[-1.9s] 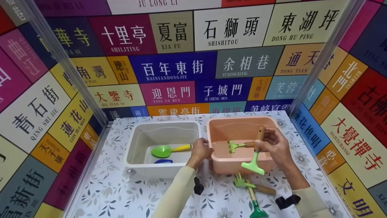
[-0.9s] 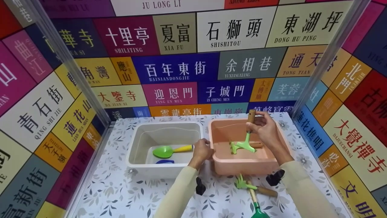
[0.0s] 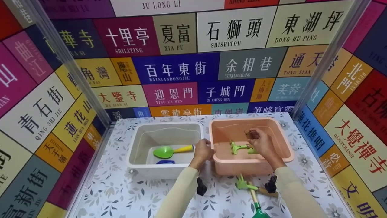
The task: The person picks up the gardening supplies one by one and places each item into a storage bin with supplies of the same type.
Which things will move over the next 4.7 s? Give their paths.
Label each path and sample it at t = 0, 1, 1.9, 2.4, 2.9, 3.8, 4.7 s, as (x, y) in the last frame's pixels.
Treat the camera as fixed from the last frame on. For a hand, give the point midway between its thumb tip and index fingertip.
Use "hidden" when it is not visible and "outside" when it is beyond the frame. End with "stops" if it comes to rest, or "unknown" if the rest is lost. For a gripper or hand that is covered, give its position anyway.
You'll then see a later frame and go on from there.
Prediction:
light green rake with brown wooden handle: (250, 144) (250, 154) hidden hidden hidden (256, 156) (256, 156)

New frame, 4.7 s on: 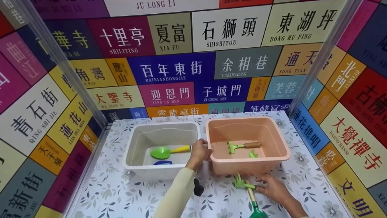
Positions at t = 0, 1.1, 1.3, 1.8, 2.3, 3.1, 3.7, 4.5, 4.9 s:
light green toothed rake with brown wooden handle: (254, 187) (254, 187) (254, 187) (255, 188) (257, 187) (260, 178) (258, 173) (259, 159) (256, 154)
right hand: (259, 183) (262, 187) (262, 188) (263, 190) (264, 186) (268, 178) (266, 172) (269, 158) (266, 153)

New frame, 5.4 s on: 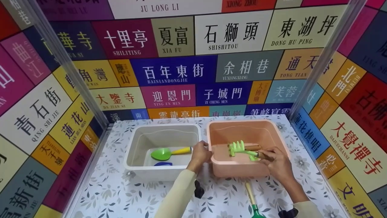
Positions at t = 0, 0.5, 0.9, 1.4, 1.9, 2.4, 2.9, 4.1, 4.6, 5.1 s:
light green toothed rake with brown wooden handle: (254, 154) (253, 152) (254, 150) (253, 147) (252, 147) (250, 151) (250, 152) (245, 147) stops
right hand: (263, 152) (264, 149) (263, 147) (262, 146) (261, 146) (259, 149) (257, 150) (252, 141) (248, 144) (249, 152)

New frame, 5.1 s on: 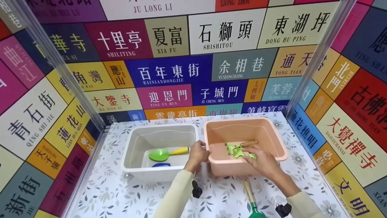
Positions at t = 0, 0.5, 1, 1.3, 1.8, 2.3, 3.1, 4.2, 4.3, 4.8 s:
dark green rake with pale wooden handle: (253, 202) (253, 202) (253, 202) (253, 202) (253, 202) (253, 202) (253, 200) (247, 191) (247, 191) (242, 181)
right hand: (246, 150) (246, 161) (249, 172) (250, 174) (249, 178) (248, 181) (249, 180) (244, 170) (244, 170) (244, 158)

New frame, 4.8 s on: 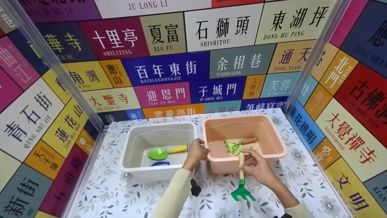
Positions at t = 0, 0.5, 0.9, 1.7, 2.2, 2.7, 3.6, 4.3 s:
dark green rake with pale wooden handle: (241, 179) (245, 170) (248, 160) (247, 145) (248, 139) (249, 143) (248, 146) (244, 146)
right hand: (243, 156) (252, 147) (257, 140) (261, 130) (263, 127) (260, 131) (256, 131) (258, 128)

